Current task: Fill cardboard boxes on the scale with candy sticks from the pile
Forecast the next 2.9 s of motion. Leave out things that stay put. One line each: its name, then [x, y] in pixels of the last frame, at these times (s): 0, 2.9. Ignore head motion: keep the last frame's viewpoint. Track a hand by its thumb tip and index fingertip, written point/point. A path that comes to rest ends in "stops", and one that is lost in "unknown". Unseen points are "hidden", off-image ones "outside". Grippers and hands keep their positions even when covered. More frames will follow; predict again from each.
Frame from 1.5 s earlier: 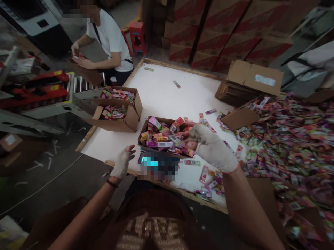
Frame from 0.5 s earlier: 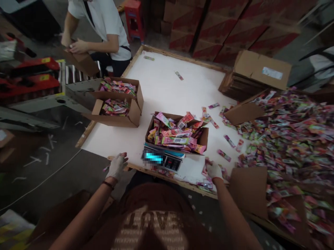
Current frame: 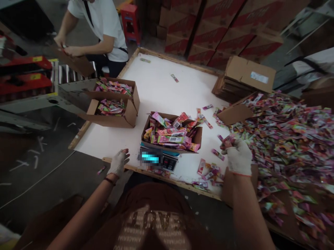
right hand: [222, 139]/[226, 144] [167, 116]/[174, 106]

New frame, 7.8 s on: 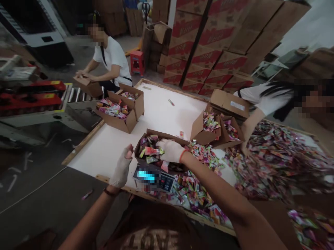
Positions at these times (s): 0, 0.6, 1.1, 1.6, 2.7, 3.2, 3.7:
open cardboard box of candy: [159, 151] [159, 151] [159, 151] [159, 151] [132, 142] [130, 134] [127, 127]
handful of candy sticks: [153, 151] [213, 140] [185, 137] [206, 139] hidden hidden hidden
left hand: [130, 149]/[132, 144] [120, 158]/[122, 157] [124, 159]/[124, 157] [123, 155]/[123, 153] [122, 138]/[111, 143] unknown
right hand: [159, 155]/[155, 147] [204, 142]/[207, 138] [182, 141]/[181, 137] [199, 141]/[200, 140] [170, 156]/[168, 150] [203, 122]/[205, 126] [199, 144]/[198, 145]

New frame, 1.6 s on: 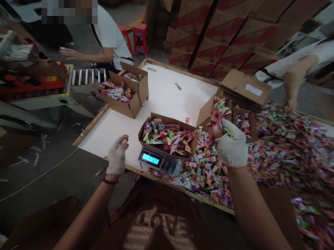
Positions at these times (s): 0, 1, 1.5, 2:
open cardboard box of candy: [168, 138] [136, 126] [133, 118] [130, 110]
left hand: [127, 138]/[127, 136] [125, 122]/[114, 127] unknown
right hand: [209, 125]/[209, 125] [174, 141]/[173, 135] [213, 107]/[214, 112] [206, 130]/[204, 131]

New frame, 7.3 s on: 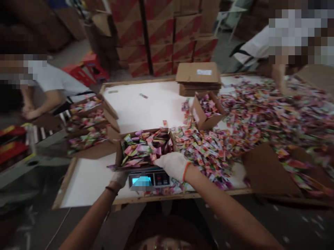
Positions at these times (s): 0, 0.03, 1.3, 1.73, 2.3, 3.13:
handful of candy sticks: hidden hidden [197, 146] [207, 140] hidden hidden
right hand: [164, 166]/[158, 169] [163, 167]/[156, 169] [191, 148]/[196, 140] [201, 144]/[203, 147] unknown

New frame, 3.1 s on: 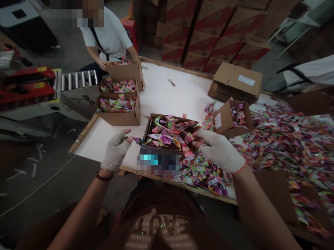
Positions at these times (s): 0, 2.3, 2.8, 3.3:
open cardboard box of candy: [234, 118] [233, 127] [224, 134] [170, 132]
left hand: [134, 136]/[130, 131] [188, 114]/[186, 115] unknown
right hand: [194, 141]/[191, 141] [228, 144]/[227, 143] [235, 155]/[227, 153] [197, 145]/[193, 141]

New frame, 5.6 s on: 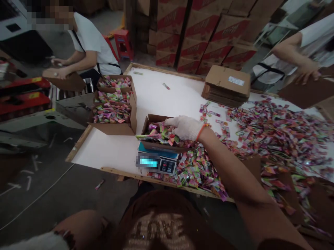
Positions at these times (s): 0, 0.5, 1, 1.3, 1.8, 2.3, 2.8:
pink wrapped candy stick: hidden hidden hidden [202, 156] [219, 140] [210, 126] [221, 130]
right hand: [174, 130]/[166, 128] [229, 140]/[225, 140] [226, 139]/[222, 140] [202, 157]/[202, 155] [221, 145]/[214, 145] [214, 133]/[206, 130] [220, 134]/[215, 132]

